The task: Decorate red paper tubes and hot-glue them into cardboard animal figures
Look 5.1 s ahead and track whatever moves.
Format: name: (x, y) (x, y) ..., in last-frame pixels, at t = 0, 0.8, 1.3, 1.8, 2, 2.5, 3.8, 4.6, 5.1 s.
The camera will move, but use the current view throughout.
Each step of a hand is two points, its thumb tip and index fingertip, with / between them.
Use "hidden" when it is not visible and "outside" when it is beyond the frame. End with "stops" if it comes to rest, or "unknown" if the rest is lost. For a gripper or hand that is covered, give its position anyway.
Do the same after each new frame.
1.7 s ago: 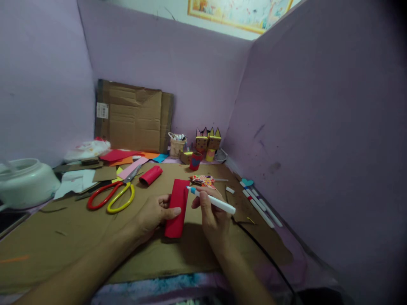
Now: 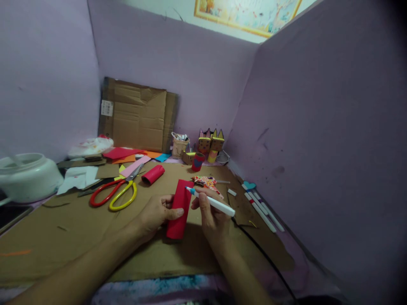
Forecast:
long red paper tube: (181, 209) (180, 209) (179, 208) (180, 208) (180, 207) (180, 208) (181, 207) (181, 194) (181, 194)
white marker with blue tip: (212, 202) (218, 198) (222, 202) (213, 206) (212, 206) (208, 207) (216, 194) (232, 196) (212, 207)
left hand: (189, 212)/(187, 204) (189, 213)/(187, 204) (186, 217)/(186, 202) (186, 217)/(187, 201) (187, 218)/(188, 201) (185, 218)/(187, 203) (187, 217)/(187, 196) (188, 212)/(183, 206) (190, 213)/(186, 205)
right hand: (202, 194)/(193, 193) (209, 190)/(199, 192) (213, 193)/(203, 195) (202, 199)/(194, 210) (200, 198)/(194, 210) (197, 200)/(189, 199) (203, 190)/(207, 183) (229, 188)/(216, 183) (199, 201)/(196, 205)

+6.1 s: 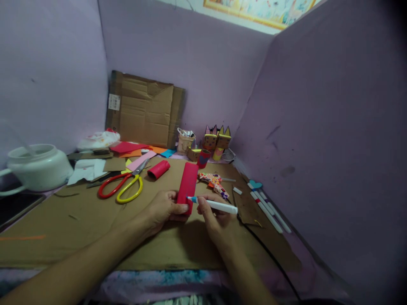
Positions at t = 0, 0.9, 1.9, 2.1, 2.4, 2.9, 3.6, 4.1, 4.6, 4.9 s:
white marker with blue tip: (214, 204) (227, 203) (220, 204) (219, 205) (222, 205) (218, 206) stops
right hand: (201, 199)/(197, 203) (215, 194)/(210, 197) (207, 197)/(203, 202) (207, 197)/(203, 203) (208, 197)/(204, 204) (204, 200)/(199, 200) (202, 200)/(198, 203) (203, 199)/(198, 200) (204, 199)/(199, 203) (205, 199)/(200, 199)

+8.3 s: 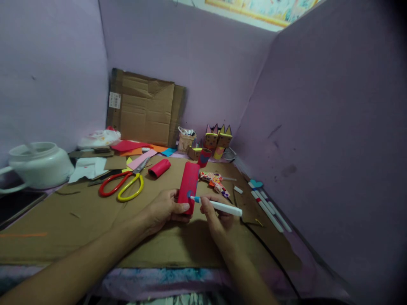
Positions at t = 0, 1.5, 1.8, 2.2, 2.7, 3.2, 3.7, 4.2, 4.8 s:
long red paper tube: (189, 188) (188, 189) (188, 188) (188, 188) (188, 189) (188, 189) (184, 186) (192, 195) (191, 199)
white marker with blue tip: (218, 205) (220, 204) (219, 204) (219, 205) (219, 205) (220, 205) (225, 205) (229, 205) (226, 206)
left hand: (196, 207)/(192, 198) (196, 207)/(191, 198) (197, 208)/(193, 198) (197, 207)/(192, 198) (197, 207)/(192, 198) (196, 207)/(192, 198) (192, 203)/(189, 195) (194, 217)/(194, 202) (193, 220)/(193, 205)
right hand: (205, 199)/(200, 203) (206, 198)/(202, 203) (206, 197)/(202, 201) (206, 198)/(201, 204) (205, 198)/(201, 203) (206, 198)/(202, 204) (212, 198)/(207, 199) (215, 196)/(211, 197) (212, 198)/(207, 200)

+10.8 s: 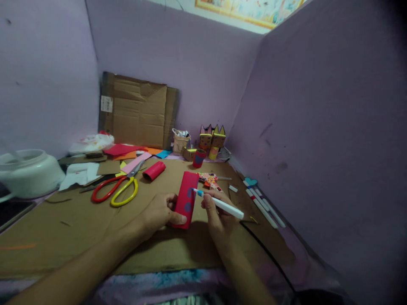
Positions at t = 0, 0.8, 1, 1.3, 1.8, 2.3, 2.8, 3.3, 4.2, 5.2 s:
white marker with blue tip: (220, 203) (220, 204) (220, 203) (220, 204) (220, 203) (219, 205) (220, 203) (225, 204) (220, 204) (212, 179)
right hand: (207, 196)/(202, 196) (206, 197)/(202, 200) (207, 196)/(202, 197) (206, 198)/(202, 201) (207, 196)/(203, 198) (205, 198)/(202, 202) (206, 196)/(201, 198) (213, 196)/(207, 200) (208, 196)/(203, 201) (200, 185)/(205, 170)

